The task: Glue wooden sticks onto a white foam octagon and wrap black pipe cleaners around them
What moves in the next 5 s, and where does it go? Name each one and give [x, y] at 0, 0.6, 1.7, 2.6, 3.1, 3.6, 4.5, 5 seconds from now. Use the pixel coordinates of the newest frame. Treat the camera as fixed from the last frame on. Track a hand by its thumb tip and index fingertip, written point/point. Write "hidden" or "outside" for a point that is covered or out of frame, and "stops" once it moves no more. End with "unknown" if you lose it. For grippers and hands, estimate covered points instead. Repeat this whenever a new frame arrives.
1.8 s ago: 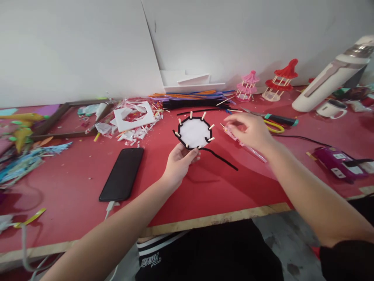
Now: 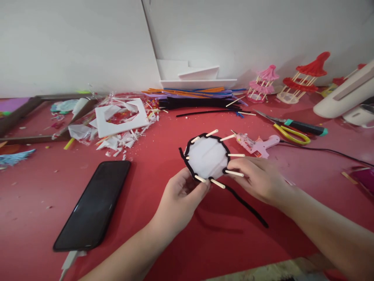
white foam octagon with wooden sticks and black pipe cleaner: [207, 157] [207, 156] [206, 157] [217, 167] [214, 163] [214, 159] stops
left hand: [214, 181]/[211, 173] [213, 179]/[210, 173] [216, 181]/[212, 174] [219, 193]/[219, 187] [221, 189]/[218, 180] [214, 178]/[213, 174] [212, 177]/[212, 173] [215, 178]/[215, 171]
right hand: [231, 171]/[228, 173] [231, 169]/[231, 169] [233, 169]/[231, 171] [237, 187]/[230, 187] [236, 181]/[232, 182] [236, 181]/[226, 178] [232, 176]/[227, 176] [233, 175]/[230, 174]

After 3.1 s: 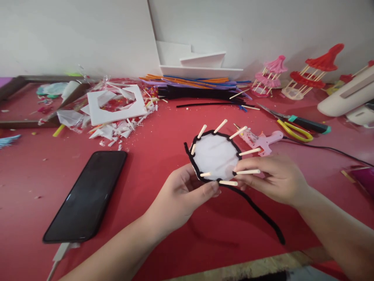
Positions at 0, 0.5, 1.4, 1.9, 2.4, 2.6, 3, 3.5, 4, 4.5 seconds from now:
white foam octagon with wooden sticks and black pipe cleaner: [215, 157] [215, 153] [214, 152] [216, 152] [208, 144] [212, 146] stops
left hand: [222, 184]/[219, 175] [214, 173]/[213, 168] [213, 171]/[213, 167] [216, 172]/[215, 166] [210, 167]/[208, 161] [214, 170]/[211, 163] [216, 171]/[211, 157] [215, 169]/[209, 162] [212, 170]/[210, 163] [216, 169]/[211, 165]
right hand: [237, 177]/[232, 177] [236, 176]/[226, 173] [233, 171]/[228, 171] [234, 170]/[231, 169] [237, 164]/[230, 155] [234, 168]/[230, 163] [236, 170]/[234, 169] [235, 169]/[229, 169] [231, 173]/[226, 175] [233, 172]/[225, 170]

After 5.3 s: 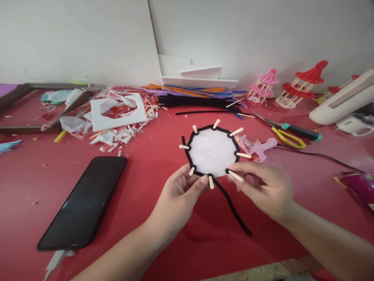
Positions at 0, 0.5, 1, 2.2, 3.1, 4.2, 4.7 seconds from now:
white foam octagon with wooden sticks and black pipe cleaner: [213, 152] [208, 153] [205, 153] [216, 175] [219, 167] [204, 160] [204, 160]
left hand: [210, 176]/[210, 171] [214, 176]/[215, 173] [210, 174]/[211, 168] [233, 212]/[226, 164] [221, 203]/[198, 147] [219, 187]/[187, 145] [218, 188]/[191, 143]
right hand: [233, 176]/[229, 170] [229, 180]/[224, 181] [232, 182]/[230, 177] [236, 161]/[228, 159] unknown

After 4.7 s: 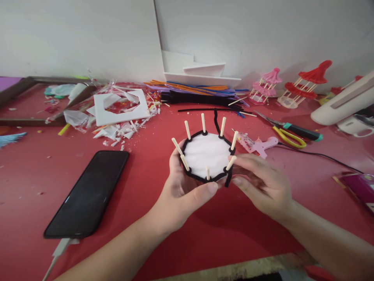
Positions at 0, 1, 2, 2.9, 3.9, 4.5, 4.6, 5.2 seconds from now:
white foam octagon with wooden sticks and black pipe cleaner: [206, 155] [208, 155] [204, 156] [189, 150] [186, 146] [181, 146] stops
pink hot glue gun: [256, 145] [256, 145] [256, 145] [255, 149] hidden [249, 177] [249, 177] [247, 182]
left hand: [219, 181]/[194, 138] [220, 178]/[196, 139] [219, 181]/[189, 143] [207, 164]/[174, 142] [204, 165]/[168, 142] [200, 162]/[162, 144] stops
right hand: [233, 179]/[228, 161] [229, 178]/[227, 165] [235, 176]/[233, 171] [267, 147]/[252, 139] unknown

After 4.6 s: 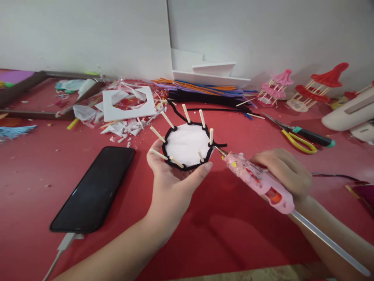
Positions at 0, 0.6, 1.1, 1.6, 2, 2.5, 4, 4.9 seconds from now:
white foam octagon with wooden sticks and black pipe cleaner: [188, 145] [188, 147] [196, 148] [197, 149] [197, 148] [197, 148] [196, 147] [198, 150]
pink hot glue gun: [259, 181] [257, 186] [262, 187] [262, 190] [269, 188] [274, 188] [275, 180] [265, 186]
left hand: [209, 163]/[169, 142] [210, 162]/[171, 144] [210, 164]/[183, 146] [209, 163]/[184, 145] [211, 163]/[183, 145] [212, 164]/[182, 145] [212, 165]/[178, 144] [213, 162]/[188, 146]
right hand: [258, 173]/[252, 166] [259, 177]/[251, 170] [260, 174]/[253, 169] [259, 174]/[252, 172] [258, 173]/[254, 171] [257, 175]/[263, 178] [256, 172]/[262, 168] [262, 170]/[254, 167]

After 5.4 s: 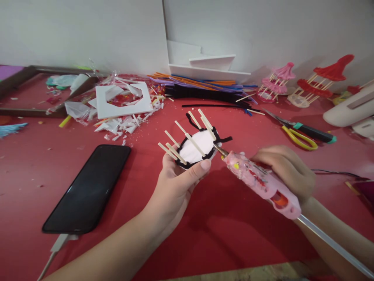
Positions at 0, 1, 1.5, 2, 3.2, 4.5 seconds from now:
white foam octagon with wooden sticks and black pipe cleaner: [197, 148] [200, 147] [189, 142] [203, 146] [221, 161] [214, 159]
pink hot glue gun: [262, 183] [255, 185] [243, 175] [249, 153] [261, 156] [261, 156]
left hand: [208, 160]/[188, 146] [207, 157]/[191, 149] [196, 154]/[179, 149] [213, 166]/[191, 141] [230, 184]/[206, 146] [231, 193]/[190, 156]
right hand: [262, 169]/[252, 163] [257, 171]/[249, 163] [253, 160]/[245, 157] [263, 157]/[254, 147] [247, 176]/[245, 166] [253, 171]/[253, 175]

